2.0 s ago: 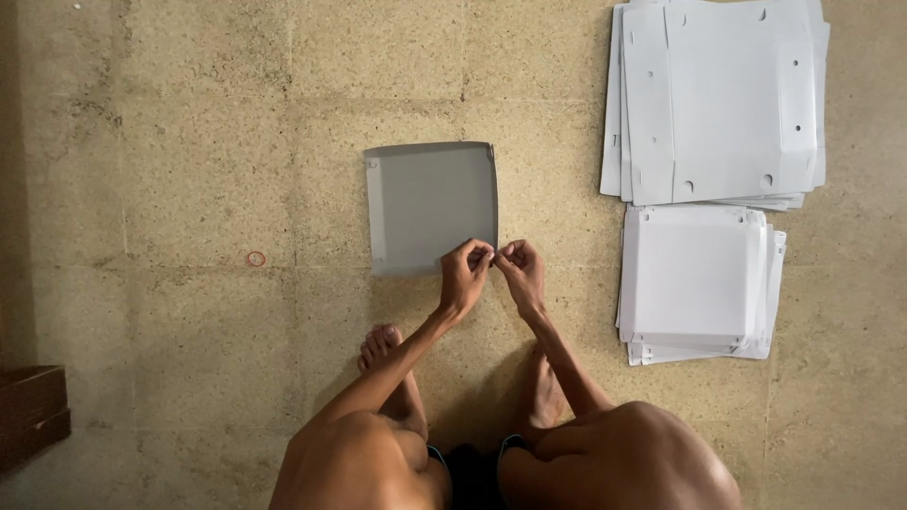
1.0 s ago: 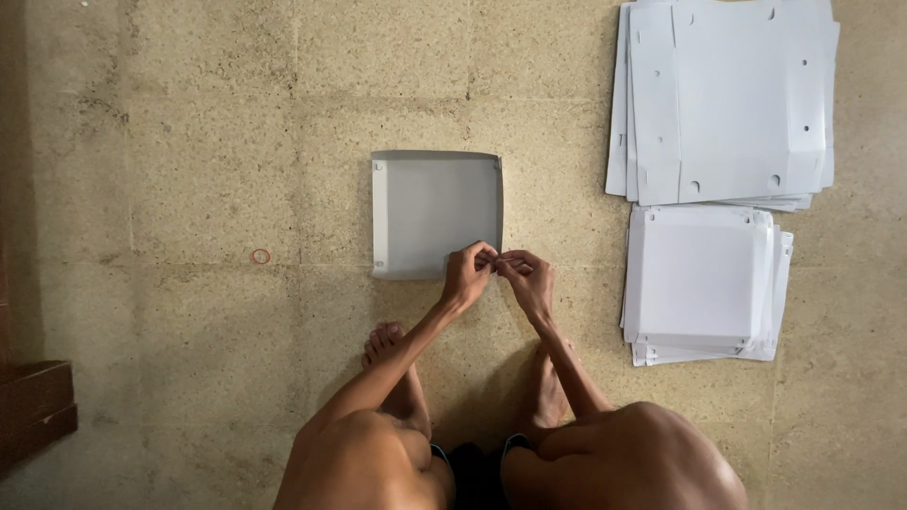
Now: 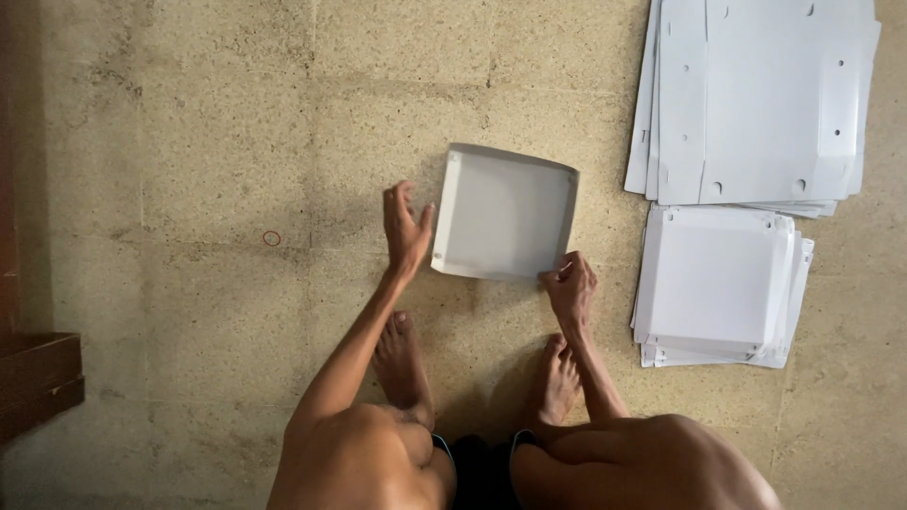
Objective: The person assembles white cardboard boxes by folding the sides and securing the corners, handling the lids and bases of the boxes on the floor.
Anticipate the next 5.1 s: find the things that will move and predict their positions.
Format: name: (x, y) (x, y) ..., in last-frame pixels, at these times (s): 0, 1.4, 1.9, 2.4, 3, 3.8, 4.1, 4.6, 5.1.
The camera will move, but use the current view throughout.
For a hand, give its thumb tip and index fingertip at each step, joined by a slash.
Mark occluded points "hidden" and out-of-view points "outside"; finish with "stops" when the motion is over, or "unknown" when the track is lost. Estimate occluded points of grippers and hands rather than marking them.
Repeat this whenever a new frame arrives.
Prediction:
shallow white cardboard box lid: (506, 214) (503, 230) stops
left hand: (429, 205)/(411, 186) (442, 186)/(439, 176) (442, 185)/(440, 174) (442, 186)/(438, 170) (441, 187)/(434, 170) (437, 182)/(435, 170) (437, 185)/(434, 171) (453, 194)/(446, 178) (445, 181)/(445, 177)
right hand: (548, 276)/(560, 268) (559, 276)/(561, 264) (560, 275)/(561, 264) (558, 277)/(566, 244) stops

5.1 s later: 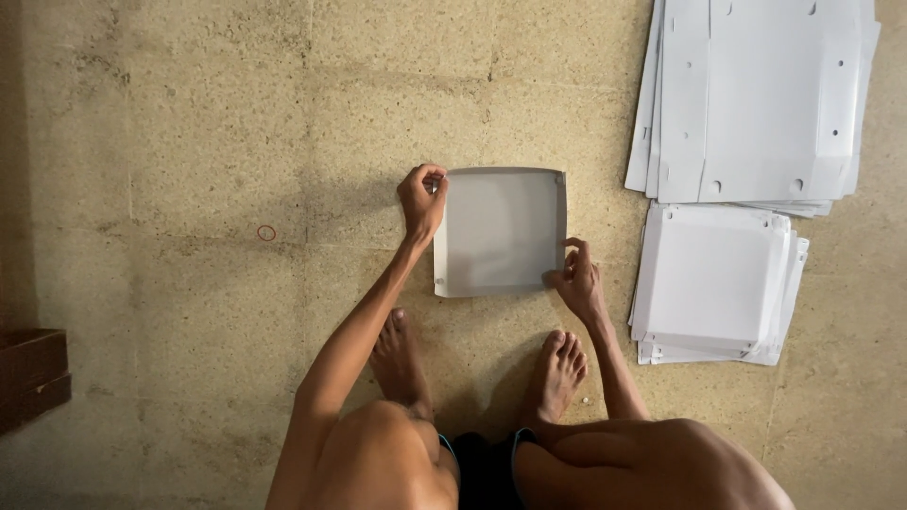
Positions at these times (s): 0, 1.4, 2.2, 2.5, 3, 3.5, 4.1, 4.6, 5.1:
shallow white cardboard box lid: (500, 232) (513, 246) (515, 231) (515, 232) stops
left hand: (444, 178)/(445, 174) (458, 194)/(446, 171) (473, 175)/(455, 153) (474, 177)/(456, 153) (470, 180)/(453, 153) (471, 182)/(458, 155) (468, 186)/(458, 158) (467, 186)/(455, 160) (467, 189)/(461, 169)
right hand: (552, 276)/(565, 246) (459, 198)/(460, 189) (471, 183)/(479, 173) (471, 184)/(479, 174) (480, 184)/(478, 175) (479, 188)/(479, 177) (474, 190)/(479, 178) (473, 192)/(478, 178) (474, 195)/(472, 185)

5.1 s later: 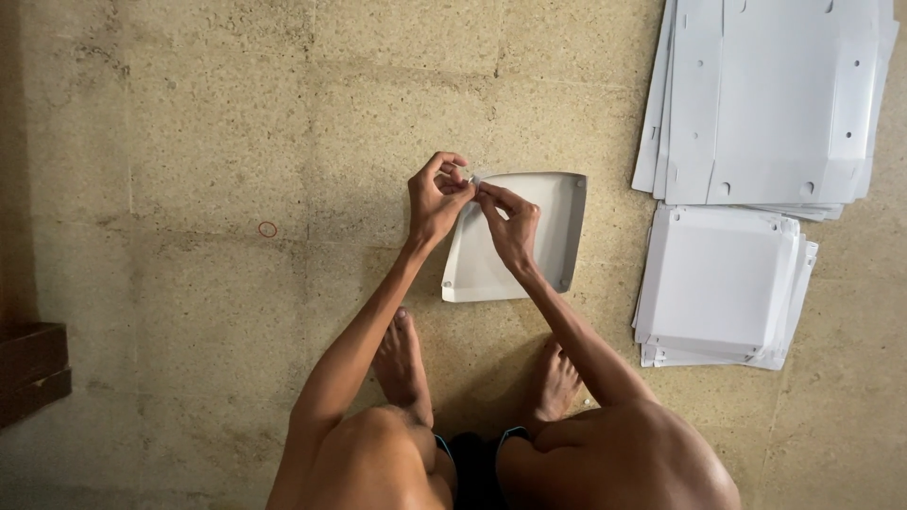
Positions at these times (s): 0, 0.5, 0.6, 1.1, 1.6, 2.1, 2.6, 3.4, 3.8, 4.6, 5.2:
shallow white cardboard box lid: (516, 238) (514, 246) (514, 247) (516, 247) (521, 248) (522, 246) (525, 245) (516, 214) (516, 208) (533, 201) (545, 174)
left hand: (471, 187)/(466, 167) (462, 191)/(459, 163) (463, 192)/(458, 162) (465, 198)/(457, 172) (464, 202)/(459, 187) (464, 206)/(463, 193) (464, 206)/(463, 196) (451, 173)/(437, 151) (453, 235)/(444, 230) (465, 241)/(459, 234) (475, 212)/(461, 205)
right hand: (478, 194)/(476, 183) (465, 192)/(465, 187) (467, 193)/(468, 188) (470, 193)/(466, 190) (467, 197)/(462, 197) (469, 198)/(462, 197) (467, 197)/(462, 202) (445, 265)/(456, 248) (447, 263)/(451, 258) (464, 238)/(475, 243) (478, 225)/(481, 213)

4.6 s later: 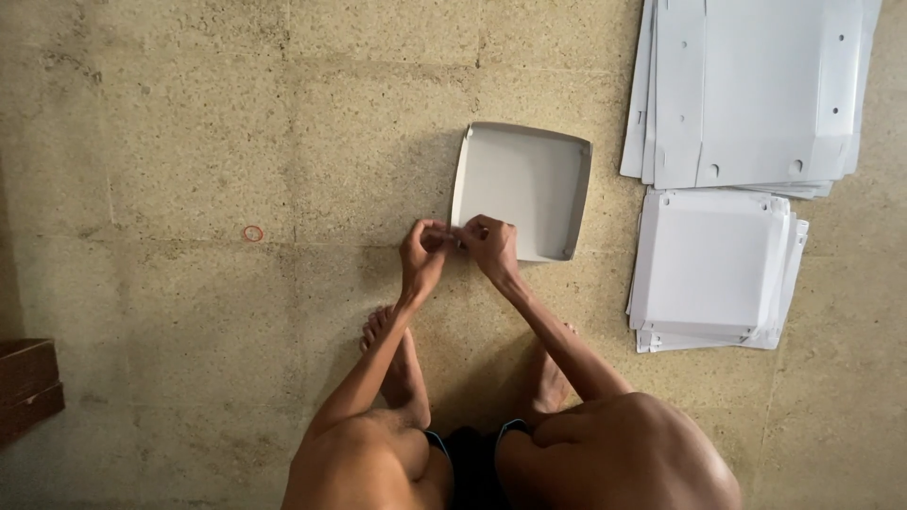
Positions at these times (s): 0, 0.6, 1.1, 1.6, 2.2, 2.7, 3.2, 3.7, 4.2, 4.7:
shallow white cardboard box lid: (522, 191) (531, 163) (531, 167) (531, 169) (530, 176) (523, 175) (519, 178) (514, 180) (515, 177) (509, 190)
left hand: (455, 235)/(448, 228) (462, 205)/(448, 198) (464, 208)/(449, 206) (466, 215)/(454, 212) (466, 224)/(458, 211) (461, 223)/(448, 217) (461, 228)/(439, 226) (455, 225)/(435, 220) (459, 235)/(449, 226) (444, 239)/(441, 233)
right hand: (453, 232)/(465, 237) (466, 218)/(468, 206) (463, 222)/(469, 212) (462, 228)/(470, 216) (462, 234)/(467, 220) (461, 238)/(461, 226) (462, 243)/(464, 231) (454, 239)/(459, 229) (457, 238)/(458, 230) (450, 241)/(447, 233)

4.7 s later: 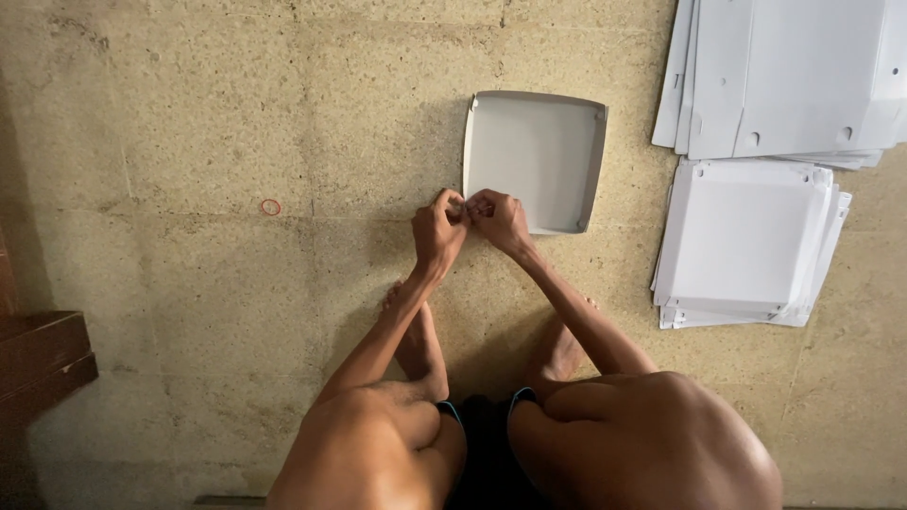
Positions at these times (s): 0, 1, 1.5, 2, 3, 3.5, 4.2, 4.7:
shallow white cardboard box lid: (534, 162) (530, 168) (512, 186) (492, 200) (477, 158) (283, 77) (222, 56) (192, 71)
left hand: (466, 214)/(464, 207) (464, 220)/(457, 207) (464, 211)/(435, 185) (418, 168)/(417, 163) (389, 154)/(396, 133) (247, 153)/(234, 143) (303, 124)/(277, 109) (339, 98)/(293, 49)
right hand: (470, 215)/(467, 207) (584, 210)/(611, 186) (567, 237)/(575, 217) (561, 242)/(562, 222) (568, 187)/(571, 171) (569, 223)/(562, 220) (559, 227)/(556, 224) (562, 225)/(557, 222)

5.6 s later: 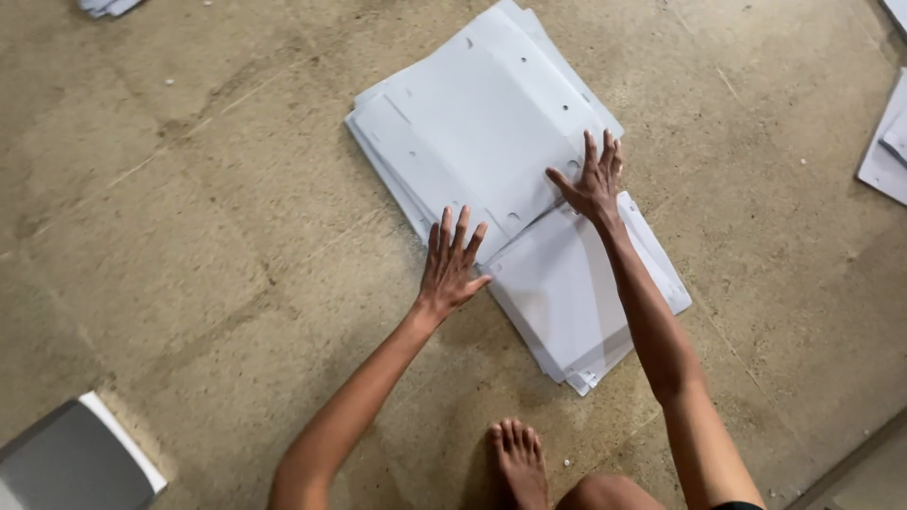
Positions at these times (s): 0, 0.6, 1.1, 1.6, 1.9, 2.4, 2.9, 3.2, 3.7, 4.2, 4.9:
large flat cardboard box blank: (482, 130) (482, 130) (483, 138) (501, 114) (480, 54) (416, 107) (317, 319) (339, 329) (336, 315) (344, 345) (346, 335)
left hand: (489, 279)/(485, 225) (482, 251)/(479, 214) (476, 227)/(468, 224) (455, 159)/(444, 159) (394, 23)/(382, 21) (207, 78)/(215, 105) unknown
right hand: (545, 172)/(587, 132) (545, 155)/(587, 121) (568, 163)/(591, 142) (596, 88)/(598, 74) (602, 25)/(598, 12) (573, 95)/(609, 16) (420, 317)/(421, 326) (411, 382)/(414, 378) (395, 388)/(406, 381) (345, 488)/(331, 455) (350, 447)/(357, 445)

